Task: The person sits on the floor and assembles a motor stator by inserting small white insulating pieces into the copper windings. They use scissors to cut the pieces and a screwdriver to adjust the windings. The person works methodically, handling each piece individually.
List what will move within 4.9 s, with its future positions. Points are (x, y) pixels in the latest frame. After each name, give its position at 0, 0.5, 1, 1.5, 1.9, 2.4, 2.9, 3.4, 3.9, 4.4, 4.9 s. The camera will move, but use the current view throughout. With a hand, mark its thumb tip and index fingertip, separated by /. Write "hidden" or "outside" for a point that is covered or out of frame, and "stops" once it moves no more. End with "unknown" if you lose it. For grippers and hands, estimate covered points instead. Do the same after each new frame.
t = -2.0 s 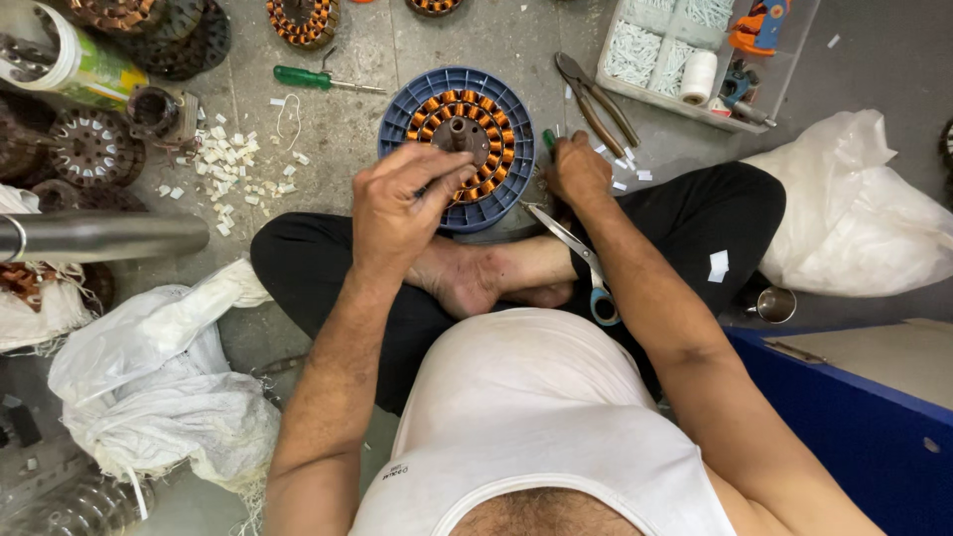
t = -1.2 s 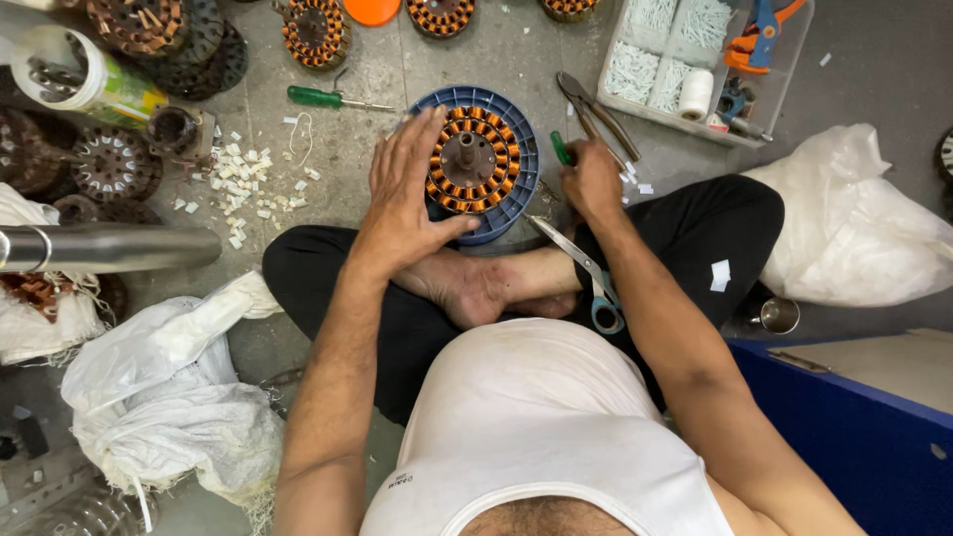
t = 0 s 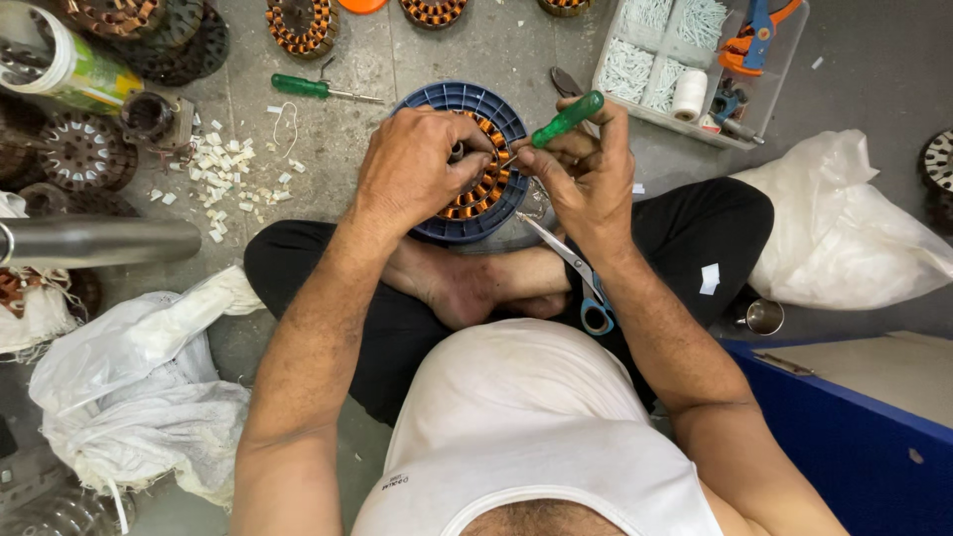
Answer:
copper-wound motor stator: (462, 165) (460, 165) (456, 166) (450, 168) stops
green-handled screwdriver: (551, 130) (550, 137) (529, 148) (498, 168) (484, 162) (477, 170) (556, 120) (557, 144) (509, 153) (484, 179) (482, 172)
left hand: (487, 160)/(485, 150) (480, 155)/(482, 144) (471, 161)/(468, 151) (471, 159)/(470, 146) (463, 148)/(463, 113) (466, 152)/(462, 106) (429, 196)/(414, 187) (467, 202)/(472, 184) (457, 187)/(453, 175) stops
right hand: (530, 148)/(566, 107) (528, 154)/(560, 118) (509, 163)/(540, 128) (492, 176)/(510, 142) (482, 179)/(491, 146) (477, 185)/(481, 154) (527, 132)/(556, 105) (528, 162)/(559, 127) (487, 170)/(513, 134) (479, 185)/(492, 153) (475, 186)/(487, 157)

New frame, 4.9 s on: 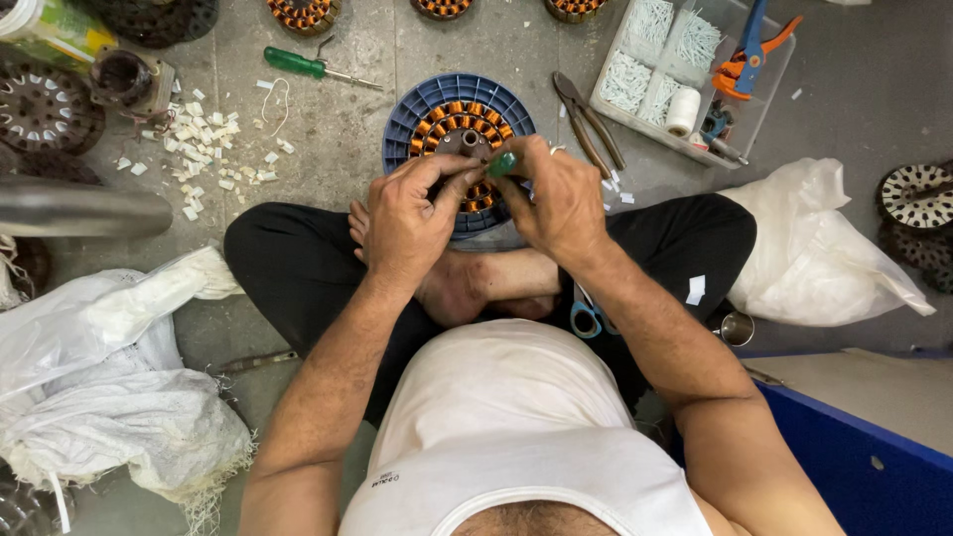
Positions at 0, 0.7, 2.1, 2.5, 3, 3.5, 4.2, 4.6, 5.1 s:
green-handled screwdriver: (500, 164) (542, 130) (539, 153) (517, 159) (508, 163) (544, 154) (531, 165) (509, 175) (501, 181)
right hand: (491, 178)/(508, 149) (519, 143)/(547, 111) (517, 169)/(533, 134) (506, 173)/(517, 143) (500, 171)/(510, 154) (514, 170)/(543, 138) (508, 183)/(530, 153) (497, 188)/(509, 160) (495, 189)/(501, 166)

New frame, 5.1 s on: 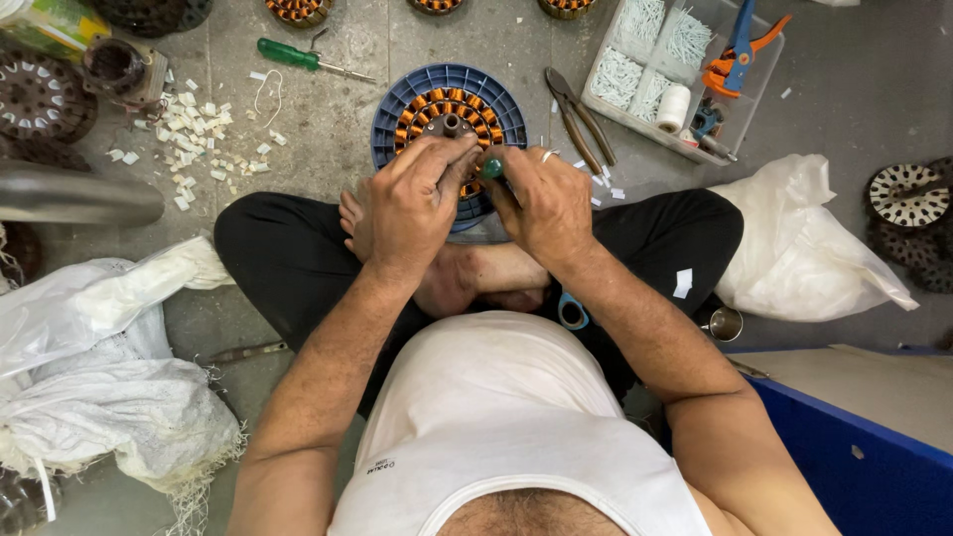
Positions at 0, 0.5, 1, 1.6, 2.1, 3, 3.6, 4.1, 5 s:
copper-wound motor stator: (450, 143) (460, 140) (460, 149) (477, 146) (455, 141) stops
round blue plastic stand: (448, 143) (448, 143) (455, 149) (468, 147) (450, 142) stops
green-handled screwdriver: (490, 170) (537, 148) (598, 352) stops
thin white insulating sleeve: (541, 143) (541, 143) (541, 143) (541, 143) hidden hidden hidden hidden (504, 169)
left hand: (473, 155)/(471, 137) (471, 137)/(467, 115) (471, 151)/(454, 119) (482, 141)/(477, 115) (364, 192)/(357, 164) (430, 201)/(422, 176) (431, 206)/(425, 179) (434, 207)/(426, 182) (474, 220)/(471, 198)
right hand: (485, 179)/(491, 156) (506, 162)/(527, 138) (607, 351)/(592, 325) (635, 333)/(635, 318) (547, 132)/(547, 131) (471, 169)/(478, 141) (476, 164)/(483, 144) (482, 145)/(495, 140) (503, 181)/(515, 172)

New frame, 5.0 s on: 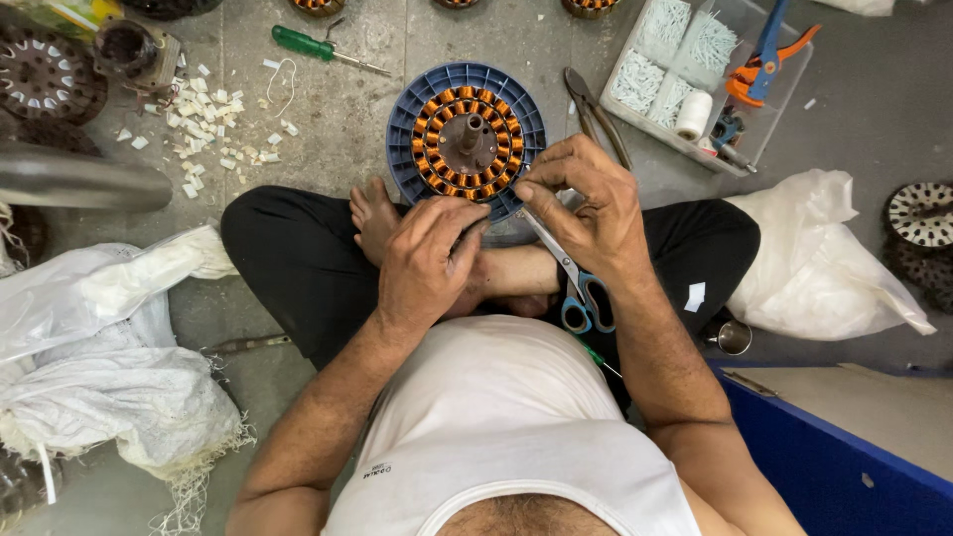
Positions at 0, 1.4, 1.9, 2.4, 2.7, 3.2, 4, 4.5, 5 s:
thin white insulating sleeve: (520, 179) (524, 115) (517, 121) (509, 137) (514, 130) hidden hidden hidden hidden
left hand: (484, 227)/(483, 205) (499, 157)/(493, 145) (500, 161)/(495, 150) (497, 159)/(495, 147) (491, 165)/(487, 151) (473, 167)/(470, 144) (479, 158)/(476, 142) (477, 154)/(472, 142) (480, 150)/(478, 140)
right hand: (517, 189)/(529, 181) (525, 132)/(530, 92) (517, 135)/(520, 96) (510, 142)/(512, 110) (514, 142)/(530, 82) (495, 158)/(531, 71) (481, 162)/(498, 76) (481, 170)/(499, 69) (480, 172)/(514, 69)

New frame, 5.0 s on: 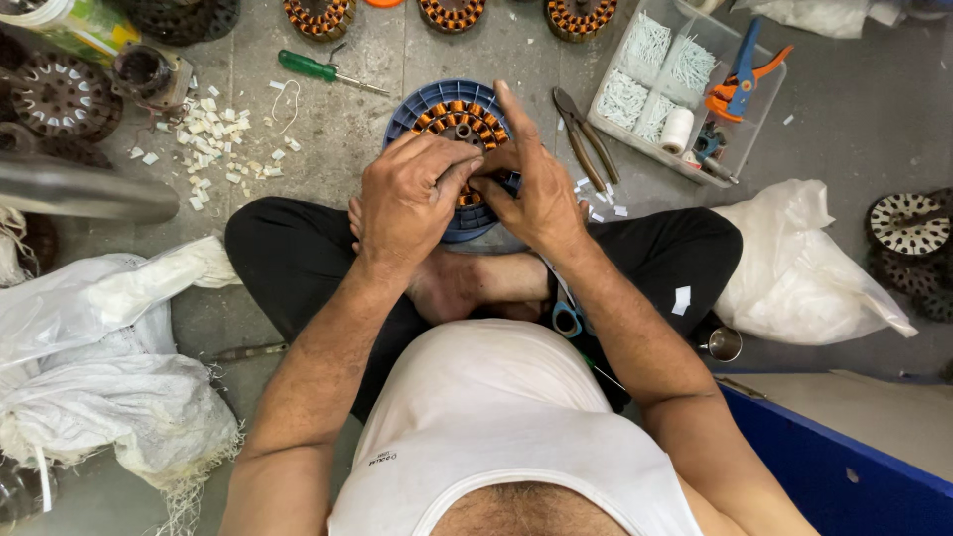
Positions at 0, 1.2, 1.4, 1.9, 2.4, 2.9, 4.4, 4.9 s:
copper-wound motor stator: (460, 153) (481, 152) (483, 150) (485, 153) (483, 151) (488, 145) stops
small white insulating paper piece: hidden hidden hidden hidden hidden hidden (572, 279) (529, 257)
left hand: (478, 160)/(476, 150) (478, 177)/(471, 167) (474, 176)/(467, 169) (464, 161)/(457, 157) (458, 160)/(457, 153) (424, 185)/(404, 154) (556, 289)/(564, 261) (522, 258)/(525, 235)
right hand: (479, 183)/(509, 86) (499, 169)/(544, 74) (505, 166)/(545, 70) (502, 180)/(530, 88) (497, 178)/(537, 87) (669, 221)/(678, 206) (584, 289)/(590, 246) (542, 270)/(554, 218)

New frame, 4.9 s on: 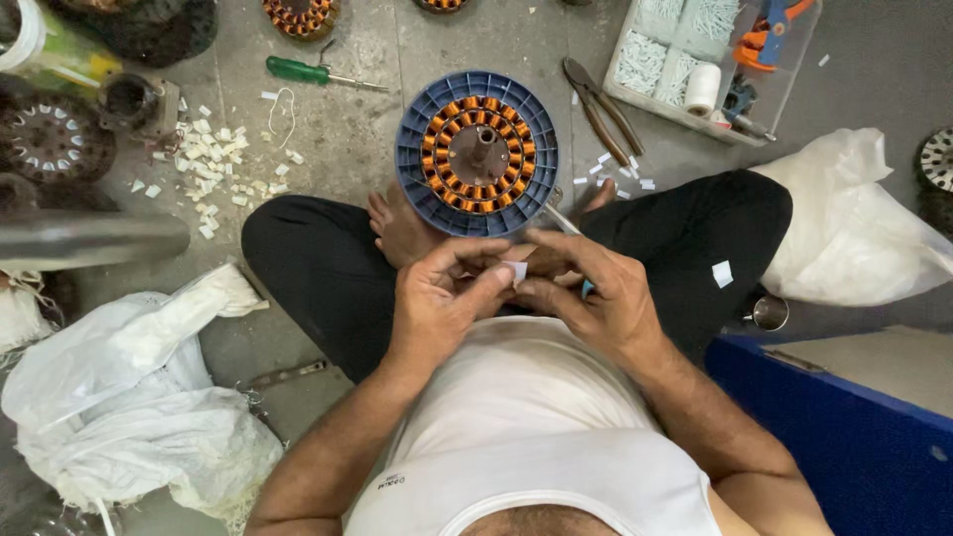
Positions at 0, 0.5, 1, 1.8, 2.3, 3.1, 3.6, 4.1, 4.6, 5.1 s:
copper-wound motor stator: (478, 153) (478, 153) (478, 153) (478, 153) (478, 153) (456, 148) stops
small white insulating paper piece: (514, 272) (522, 295) hidden hidden hidden (480, 179) (476, 171) (470, 174) hidden hidden
left hand: (507, 274)/(508, 249) (509, 316)/(507, 281) outside outside (477, 437)/(487, 425) (470, 183)/(469, 172) (464, 180)/(468, 167) (464, 177)/(468, 166) (456, 178)/(467, 167) (452, 177)/(461, 170)
right hand: (529, 285)/(535, 230) (530, 308)/(531, 278) (604, 511)/(614, 492) (679, 493)/(667, 494) (660, 506)/(640, 477) (492, 182)/(504, 182) (475, 182)/(497, 178) (481, 205)/(469, 185) (483, 204)/(470, 185) (498, 206)/(473, 180)

